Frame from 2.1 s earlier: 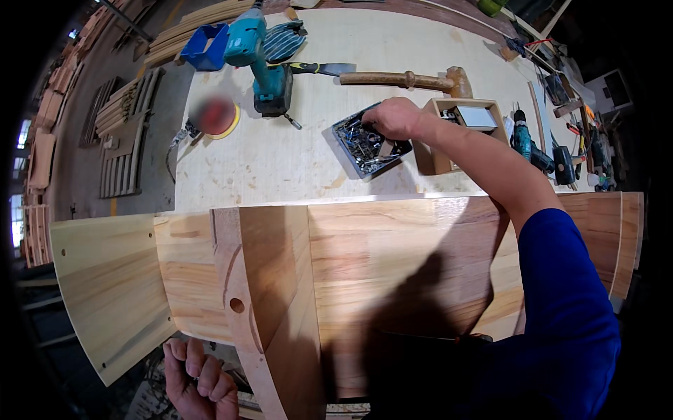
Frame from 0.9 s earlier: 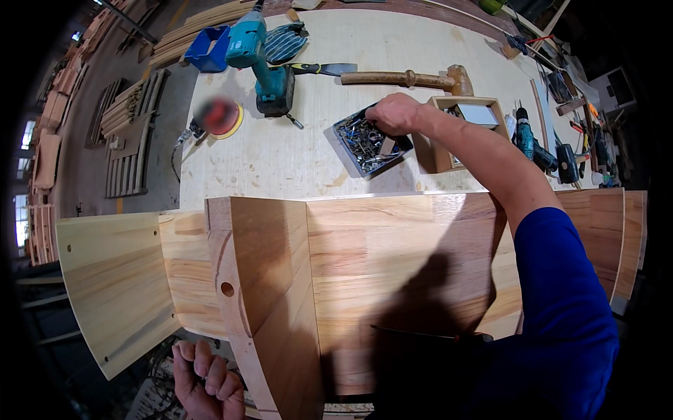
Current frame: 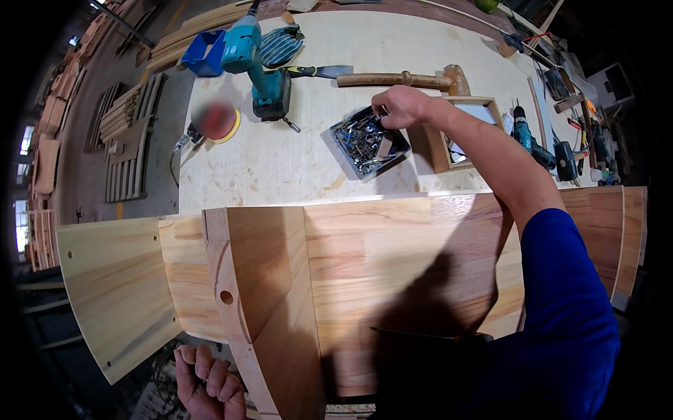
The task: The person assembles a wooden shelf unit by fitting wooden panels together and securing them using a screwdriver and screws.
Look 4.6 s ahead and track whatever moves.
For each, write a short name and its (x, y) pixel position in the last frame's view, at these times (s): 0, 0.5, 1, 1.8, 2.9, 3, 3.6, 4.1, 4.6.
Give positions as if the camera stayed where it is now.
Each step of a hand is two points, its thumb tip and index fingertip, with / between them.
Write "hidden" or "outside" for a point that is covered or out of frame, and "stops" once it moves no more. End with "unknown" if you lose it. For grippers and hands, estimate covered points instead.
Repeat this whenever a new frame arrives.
left hand: (174, 352)/(188, 360) (175, 349)/(188, 357) (178, 348)/(190, 354) (179, 352)/(193, 361) (181, 354)/(194, 362) (182, 354)/(194, 361) (183, 356)/(196, 362) (186, 356)/(198, 363) (188, 359)/(200, 365)
right hand: (387, 118)/(382, 115) (354, 103)/(354, 110) (384, 148)/(361, 141) (379, 129)/(368, 131) (358, 105)/(367, 113) (354, 125)/(360, 126) (356, 137)/(352, 133) (364, 132)/(366, 135) (370, 126)/(372, 125)

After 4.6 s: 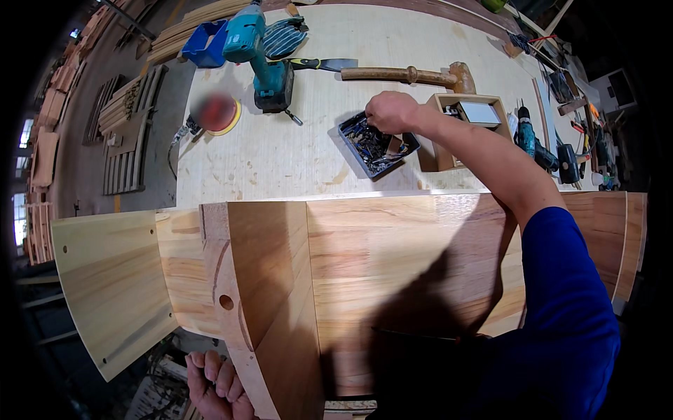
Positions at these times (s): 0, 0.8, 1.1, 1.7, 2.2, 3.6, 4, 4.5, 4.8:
handful of metal cam locks: hidden hidden hidden hidden hidden (219, 419) outside (229, 417) (245, 410)
left hand: (184, 358)/(196, 365) (184, 366)/(197, 375) (186, 365)/(200, 375) (186, 362)/(201, 370) (188, 362)/(202, 369) (153, 389)/(165, 360) (180, 412)/(191, 419) (226, 386)/(232, 377) (230, 400)/(239, 394)
right hand: (373, 121)/(375, 120) (380, 112)/(381, 108) (372, 135)/(369, 130) (380, 135)/(375, 134) (377, 133)/(376, 131) outside unknown

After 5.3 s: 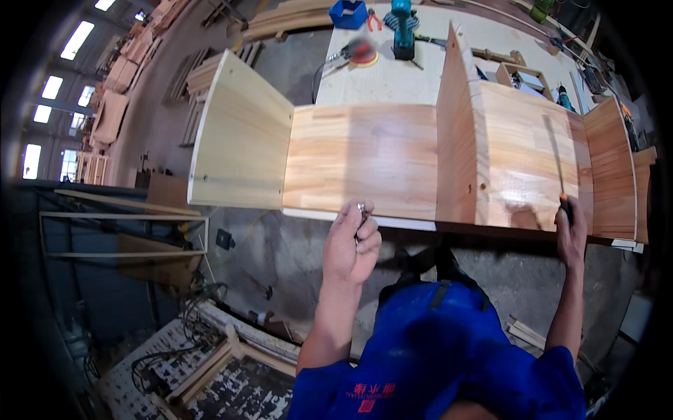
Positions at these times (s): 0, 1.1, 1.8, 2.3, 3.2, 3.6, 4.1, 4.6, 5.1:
screwdriver with black and orange handle: (560, 178) (369, 202) (357, 187) (351, 180) (338, 168) (340, 167) (340, 166) (340, 161) (333, 132)
handful of metal cam locks: (359, 225) (309, 183) (319, 174) (315, 159) (308, 152) (308, 151) (309, 152) (308, 150) (301, 140)
round metal cam lock: (361, 207) (310, 170) (320, 159) (314, 148) (306, 141) (307, 141) (307, 140) (306, 138) (295, 122)
left hand: (354, 207)/(361, 197) (303, 166)/(310, 166) (309, 151)/(321, 156) (305, 143)/(315, 145) (300, 137)/(307, 138) (301, 136)/(308, 136) (301, 136)/(308, 136) (299, 135)/(309, 134) (297, 124)/(301, 121)
right hand: (561, 214)/(558, 203) (391, 227)/(391, 215) (374, 202)/(376, 196) (368, 188)/(364, 195) (350, 179)/(348, 181) (352, 178)/(350, 181) (354, 177)/(352, 184) (356, 169)/(355, 168) (351, 133)/(350, 134)

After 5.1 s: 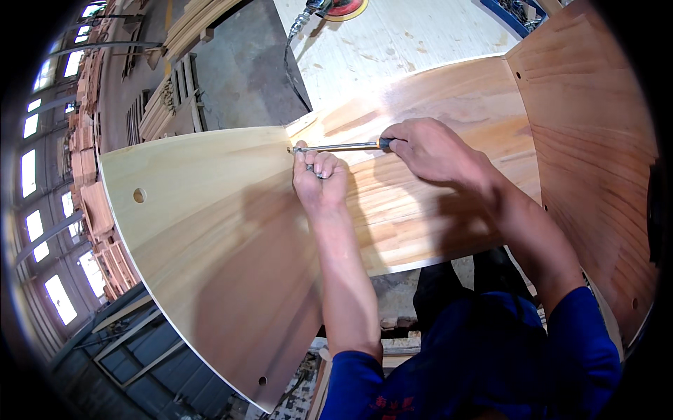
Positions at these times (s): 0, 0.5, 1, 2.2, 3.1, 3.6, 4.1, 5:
screwdriver with black and orange handle: (363, 146) (356, 134) (351, 126) (351, 131) (350, 133) (347, 134) (366, 119) (428, 264)
handful of metal cam locks: (317, 172) (314, 168) (316, 171) hidden hidden hidden hidden (318, 335)
left hand: (298, 150)/(301, 145) (295, 150)/(297, 143) (297, 151)/(300, 147) (155, 343)/(160, 308) (157, 333)/(156, 298) (162, 326)/(156, 296) (165, 306)/(162, 274) (297, 325)/(307, 318)
right hand: (399, 143)/(393, 142) (387, 126)/(378, 123) (379, 119)/(375, 116) (374, 131)/(372, 122) (369, 125)/(379, 130) (353, 135)/(349, 130) (373, 121)/(381, 116) (443, 278)/(447, 273)

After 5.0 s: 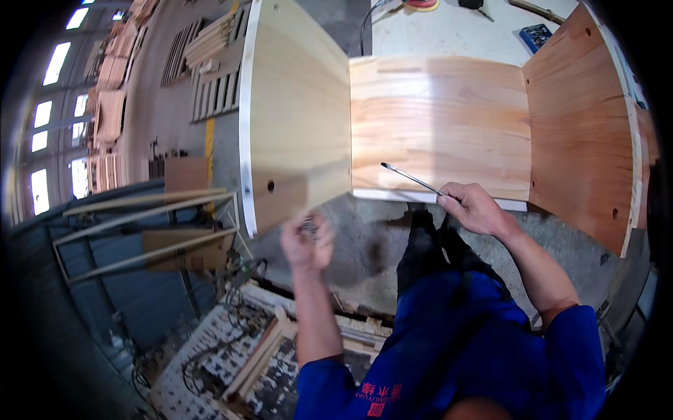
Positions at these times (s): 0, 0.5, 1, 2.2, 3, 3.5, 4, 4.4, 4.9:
screwdriver with black and orange handle: (429, 187) (431, 234) (409, 215) (408, 198) (396, 181) (397, 180) (395, 180) (396, 180) (395, 171)
handful of metal cam locks: (309, 228) (378, 255) (379, 236) (368, 208) (361, 194) (359, 191) hidden hidden hidden
round metal cam lock: hidden (371, 237) (387, 222) (361, 186) (347, 173) stops
left hand: (293, 211)/(306, 206) (373, 242)/(377, 224) (393, 225)/(396, 206) (356, 184)/(366, 178) (350, 172)/(355, 166) (349, 172)/(352, 168) (348, 194)/(349, 191) stops
right hand: (440, 200)/(443, 203) (442, 252)/(441, 245) (425, 232)/(419, 225) (428, 208)/(422, 199) (418, 188)/(408, 182) (418, 185)/(409, 181) (412, 186)/(406, 182) (399, 185)/(407, 192) (401, 177)/(390, 168)

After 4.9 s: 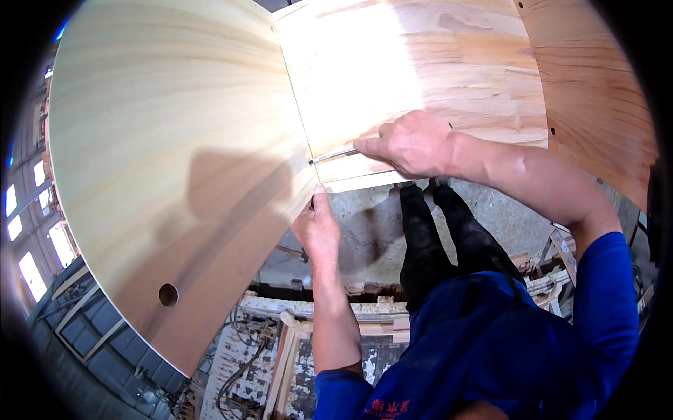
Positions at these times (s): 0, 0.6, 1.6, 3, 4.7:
screwdriver with black and orange handle: (373, 146) (376, 148) (380, 146) (526, 208) (504, 206)
handful of metal cam locks: hidden hidden hidden (409, 216) (483, 128)
left hand: (317, 190)/(313, 184) (353, 170)/(363, 173) (316, 193)/(306, 184) (404, 195)/(414, 204) (478, 103)/(485, 111)
right hand: (384, 153)/(365, 143) (390, 154)/(385, 146) (400, 152)/(399, 138) (529, 226)/(532, 222) (508, 233)/(502, 246)

